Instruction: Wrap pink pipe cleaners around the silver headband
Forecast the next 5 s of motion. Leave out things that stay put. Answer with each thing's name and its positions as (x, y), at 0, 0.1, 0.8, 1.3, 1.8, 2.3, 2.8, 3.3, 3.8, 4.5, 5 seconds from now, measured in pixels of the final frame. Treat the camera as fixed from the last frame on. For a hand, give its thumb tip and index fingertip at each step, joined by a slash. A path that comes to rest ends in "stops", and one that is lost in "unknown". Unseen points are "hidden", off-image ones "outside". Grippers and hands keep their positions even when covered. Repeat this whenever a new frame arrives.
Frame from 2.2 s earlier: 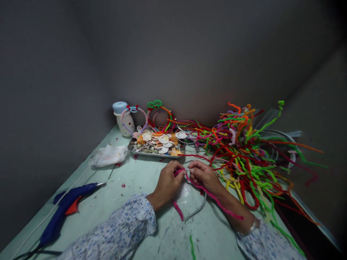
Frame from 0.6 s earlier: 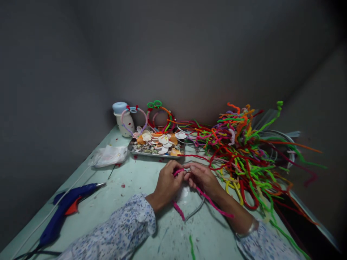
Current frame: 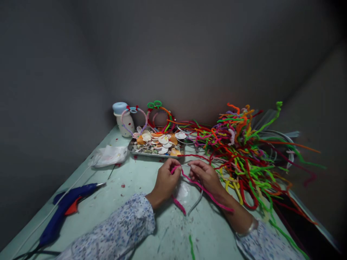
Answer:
silver headband: (201, 195) (202, 194) (203, 195) (203, 195) (203, 194) (202, 192) (202, 179) (196, 173) (184, 165) (193, 169) (198, 172)
pink pipe cleaner: (193, 182) (193, 181) (194, 181) (194, 181) (193, 181) (193, 182) (191, 185) (187, 176) (192, 166) (198, 166) (196, 167)
left hand: (180, 167)/(180, 167) (180, 165)/(179, 167) (180, 163)/(182, 172) (180, 164)/(183, 171) (180, 162)/(178, 169) (181, 165)/(181, 167) (182, 162)/(182, 164) (180, 160)/(180, 163) (177, 159)/(177, 163) (182, 162)/(182, 164) (184, 163)/(184, 165)
right hand: (192, 165)/(189, 165) (191, 166)/(190, 165) (191, 166)/(190, 167) (191, 166)/(189, 168) (190, 166)/(190, 167) (193, 165)/(189, 166) (184, 175)/(184, 176) (185, 174)/(184, 168) (194, 163)/(189, 164) (189, 168)/(189, 165) (189, 168)/(187, 169)

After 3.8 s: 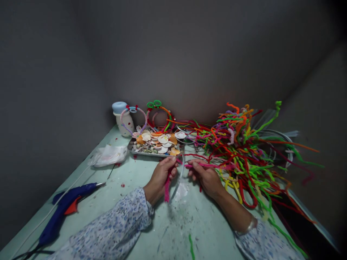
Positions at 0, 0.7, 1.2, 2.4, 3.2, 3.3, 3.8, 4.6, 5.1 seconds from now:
silver headband: (183, 165) (193, 169) (198, 171) (191, 168) (183, 167) (183, 167) (181, 167) (199, 173) (204, 190)
pink pipe cleaner: (192, 165) (197, 166) (195, 166) (199, 167) (197, 167) (197, 166) (196, 162) (188, 156) (186, 156)
left hand: (177, 158)/(177, 162) (181, 161)/(181, 164) (183, 163)/(184, 164) (186, 165)/(187, 169) (187, 169)/(188, 174) (187, 170)/(187, 175) (189, 171)/(191, 177) (187, 167)/(190, 170) (186, 167)/(185, 166)
right hand: (193, 162)/(188, 164) (189, 168)/(189, 164) (188, 167)/(187, 168) (187, 167)/(188, 168) (189, 169)/(187, 168) (190, 170)/(189, 168) (191, 170)/(189, 161) (193, 165)/(190, 158) (191, 165)/(189, 165)

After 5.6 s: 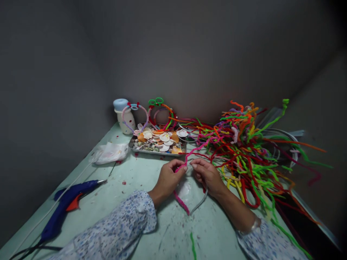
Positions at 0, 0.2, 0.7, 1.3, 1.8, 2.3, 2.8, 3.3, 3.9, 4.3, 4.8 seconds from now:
pink pipe cleaner: (188, 155) (188, 155) (192, 157) (190, 156) (192, 160) (191, 159) (192, 159) (192, 163) stops

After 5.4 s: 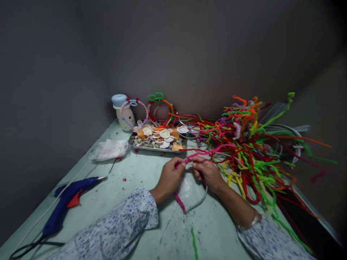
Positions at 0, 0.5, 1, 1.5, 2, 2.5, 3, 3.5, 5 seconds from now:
pink pipe cleaner: (192, 155) (192, 158) (193, 160) (193, 164) (193, 170) (193, 165) (194, 170) (195, 170) (195, 178)
right hand: (192, 164)/(187, 160) (192, 164)/(187, 161) (192, 166)/(187, 163) (190, 165)/(187, 162) (192, 166)/(187, 165) (191, 165)/(189, 165) (192, 167)/(189, 166) (193, 166)/(190, 166) (194, 167)/(191, 164)

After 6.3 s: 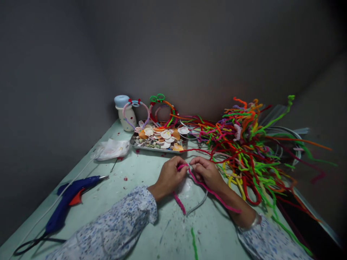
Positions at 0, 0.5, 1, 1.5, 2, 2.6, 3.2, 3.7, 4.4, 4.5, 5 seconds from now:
silver headband: (207, 193) (207, 193) (207, 185) (202, 168) (198, 163) (195, 162) (201, 165) (203, 167) (211, 173) (212, 173) (216, 176)
pink pipe cleaner: (195, 180) (195, 179) (195, 180) (191, 175) (190, 163) (190, 163) (193, 167) (194, 169) (197, 173) (197, 173) (197, 178)
left hand: (186, 167)/(187, 168) (186, 167)/(185, 169) (186, 164)/(186, 165) (184, 157)/(182, 161) (181, 156)/(180, 159) (181, 155)/(179, 159) (184, 157)/(182, 162) (188, 160)/(185, 166) (189, 165)/(187, 169) (188, 165)/(187, 170) (188, 167)/(186, 171)
right hand: (194, 167)/(192, 164) (193, 168)/(191, 165) (198, 160)/(189, 159) (194, 162)/(189, 160) (191, 166)/(188, 165) (192, 161)/(191, 163) (187, 172)/(186, 162) (191, 162)/(190, 161) (192, 164)/(192, 162) stops

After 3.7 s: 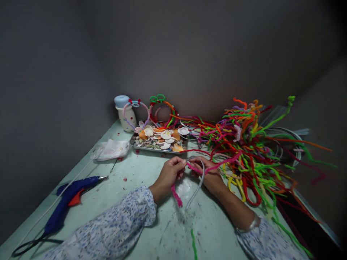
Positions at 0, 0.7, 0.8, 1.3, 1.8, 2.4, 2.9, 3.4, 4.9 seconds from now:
silver headband: (203, 168) (211, 173) (212, 174) (216, 176) (217, 176) (218, 176) (215, 176) (210, 169) (210, 172)
pink pipe cleaner: (194, 170) (197, 173) (197, 173) (197, 179) (197, 179) (197, 181) (196, 180) (196, 176) (195, 164)
left hand: (188, 160)/(185, 166) (189, 165)/(187, 170) (188, 166)/(187, 170) (187, 167)/(186, 172) (189, 167)/(188, 168) (189, 168)/(188, 168) (187, 169)/(187, 170) (188, 164)/(188, 166) (189, 163)/(187, 164)
right hand: (190, 163)/(190, 162) (192, 164)/(192, 163) (192, 164)/(192, 163) (193, 165)/(193, 166) (193, 164)/(192, 165) (193, 164)/(192, 165) (192, 164)/(192, 165) (192, 164)/(190, 162) (187, 169)/(185, 171)

